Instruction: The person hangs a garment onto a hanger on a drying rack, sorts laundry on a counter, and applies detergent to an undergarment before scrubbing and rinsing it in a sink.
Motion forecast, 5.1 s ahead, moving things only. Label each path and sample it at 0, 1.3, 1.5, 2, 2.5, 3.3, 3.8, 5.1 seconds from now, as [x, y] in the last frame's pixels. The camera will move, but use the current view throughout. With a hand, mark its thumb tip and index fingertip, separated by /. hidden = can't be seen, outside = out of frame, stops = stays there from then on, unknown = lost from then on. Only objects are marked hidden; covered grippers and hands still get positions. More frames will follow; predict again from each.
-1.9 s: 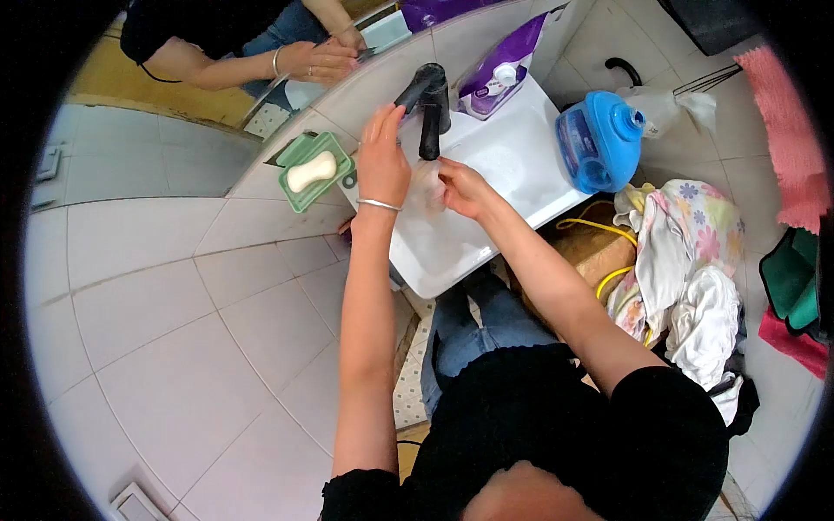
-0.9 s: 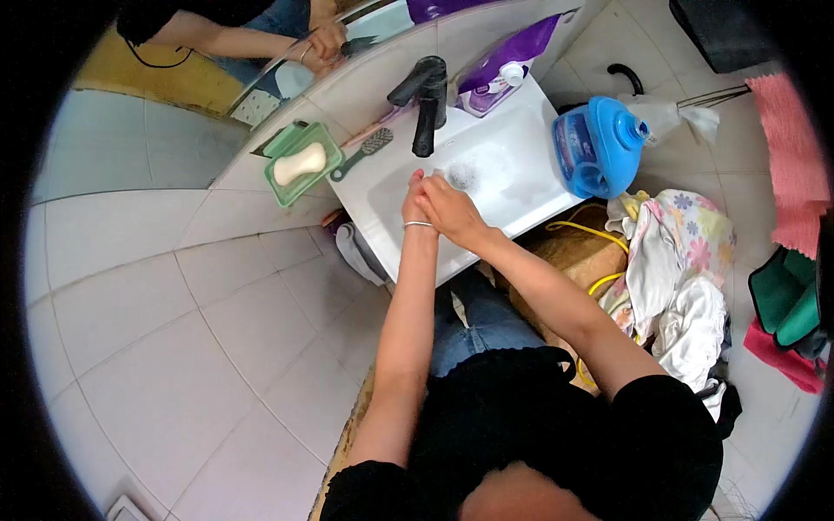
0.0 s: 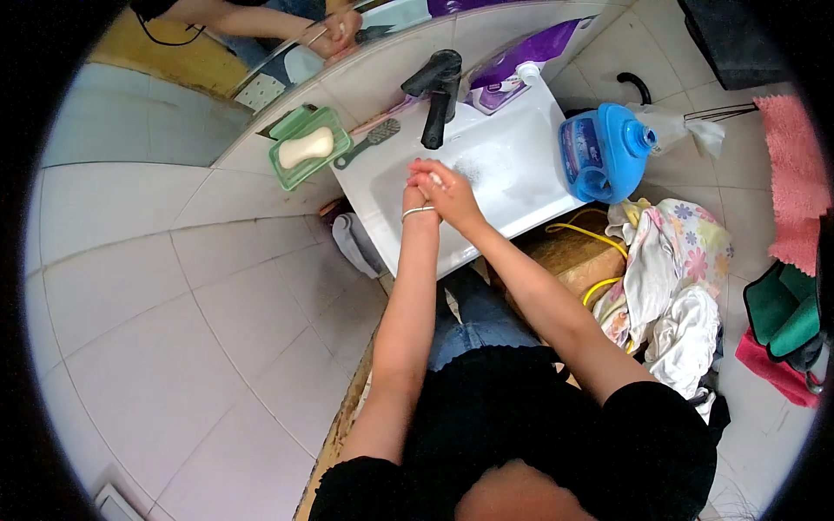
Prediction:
pale pink undergarment: [433, 180] [452, 174] [459, 171] [459, 187] [425, 196] [462, 176] [479, 180] [441, 192]
left hand: [409, 169]/[417, 165] [367, 181]/[382, 163] [381, 171]/[404, 163] [434, 172]/[442, 167] [390, 170]/[404, 167] [397, 202]/[396, 196] [424, 192]/[435, 189] [341, 167]/[359, 164]
right hand: [419, 182]/[413, 172] [517, 140]/[498, 138] [520, 127]/[495, 119] [490, 141]/[488, 134] [462, 198]/[459, 182] [530, 144]/[503, 130] [524, 154]/[488, 139] [511, 162]/[511, 160]

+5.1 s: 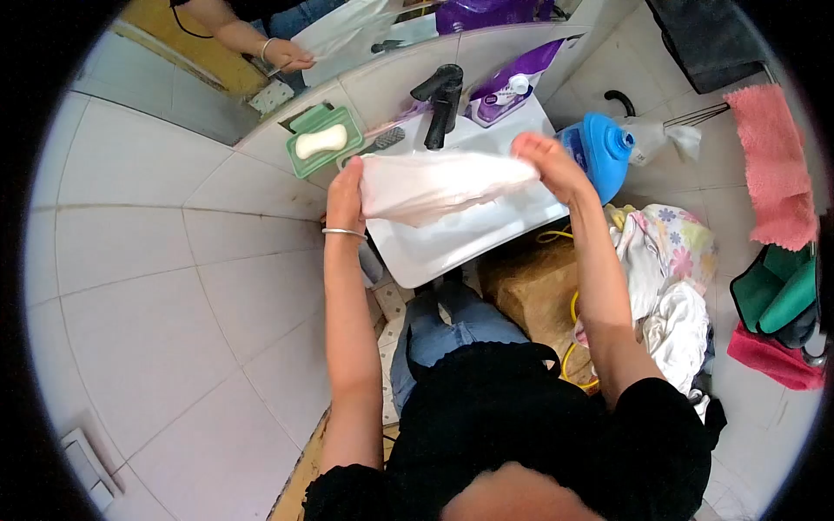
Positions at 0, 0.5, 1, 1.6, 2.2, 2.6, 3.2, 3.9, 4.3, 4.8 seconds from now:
pale pink undergarment: [440, 184] [473, 172] [453, 168] [458, 184] [464, 159] [426, 192] [441, 170] [434, 171] [423, 174] [434, 182]
left hand: [354, 157]/[368, 157] [438, 184]/[426, 167] [416, 152]/[426, 141] [452, 188]/[453, 165] [407, 189]/[397, 182] [420, 176]/[418, 166] [431, 149]/[426, 140] [409, 140]/[429, 145] [394, 166]/[412, 165] [419, 179]/[429, 173]
right hand: [503, 158]/[503, 157] [506, 156]/[483, 103] [492, 181]/[480, 159] [474, 159]/[459, 150] [518, 132]/[506, 127] [452, 163]/[439, 156] [436, 95]/[421, 92] [451, 120]/[442, 113] [427, 156]/[433, 144] [437, 160]/[444, 158]

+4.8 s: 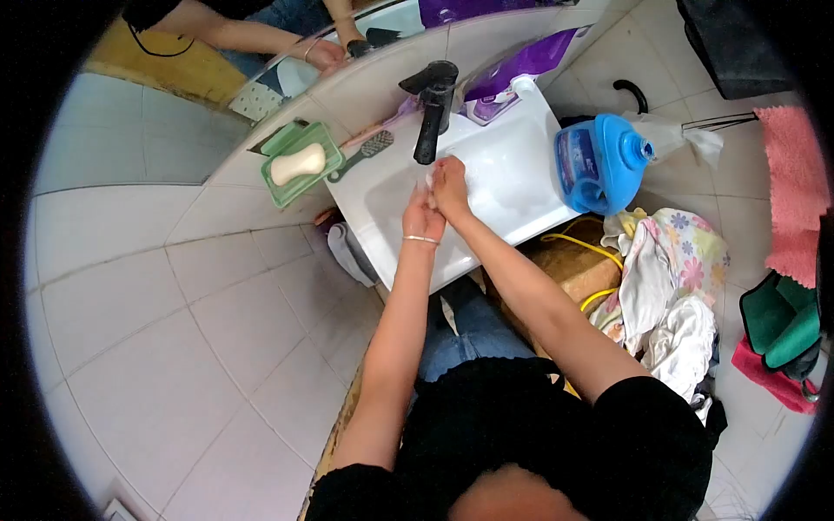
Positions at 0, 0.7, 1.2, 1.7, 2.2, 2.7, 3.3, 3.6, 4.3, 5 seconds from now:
pale pink undergarment: [429, 190] [422, 193] [417, 194] [425, 195] [421, 202] [420, 198] [419, 194] [428, 186] [420, 189] [443, 178]
left hand: [413, 186]/[423, 178] [395, 195]/[405, 189] [408, 187]/[414, 182] [405, 185]/[408, 178] [394, 186]/[405, 185] [398, 185]/[415, 184] [413, 185]/[419, 180] [415, 181]/[419, 174] [396, 180]/[413, 172] [451, 161]/[447, 151]
right hand: [431, 168]/[438, 164] [391, 212]/[388, 196] [414, 193]/[407, 182] [447, 161]/[437, 169] [398, 198]/[405, 198] [404, 194]/[413, 180] [420, 179]/[413, 176] [435, 160]/[426, 163] [414, 188]/[408, 175] [433, 101]/[417, 104]

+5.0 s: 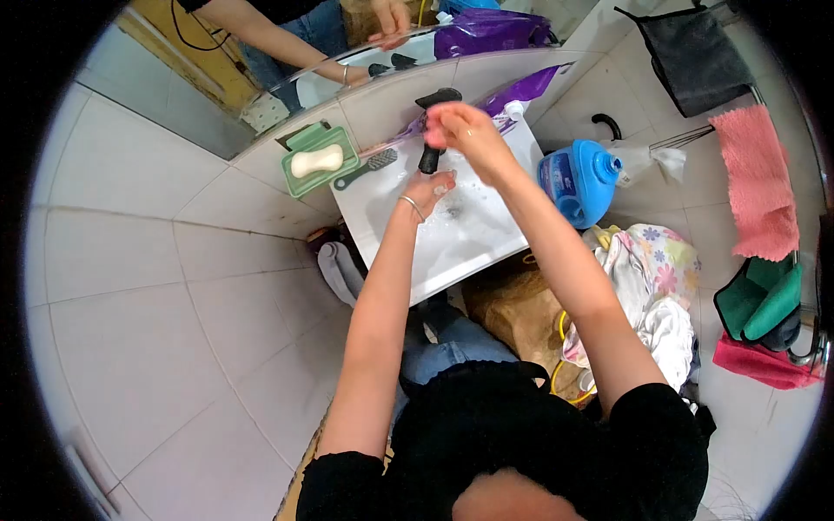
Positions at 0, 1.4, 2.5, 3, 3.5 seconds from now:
pale pink undergarment: [440, 190] [440, 218] [433, 222] [424, 216] hidden
left hand: [449, 175]/[445, 168] [431, 218]/[431, 205] [429, 223]/[424, 207] [424, 225]/[417, 219] [433, 216]/[424, 206]
right hand: [444, 115]/[430, 118] [439, 239]/[444, 233] [435, 235]/[432, 224] [446, 234]/[431, 204] [436, 209]/[436, 203]

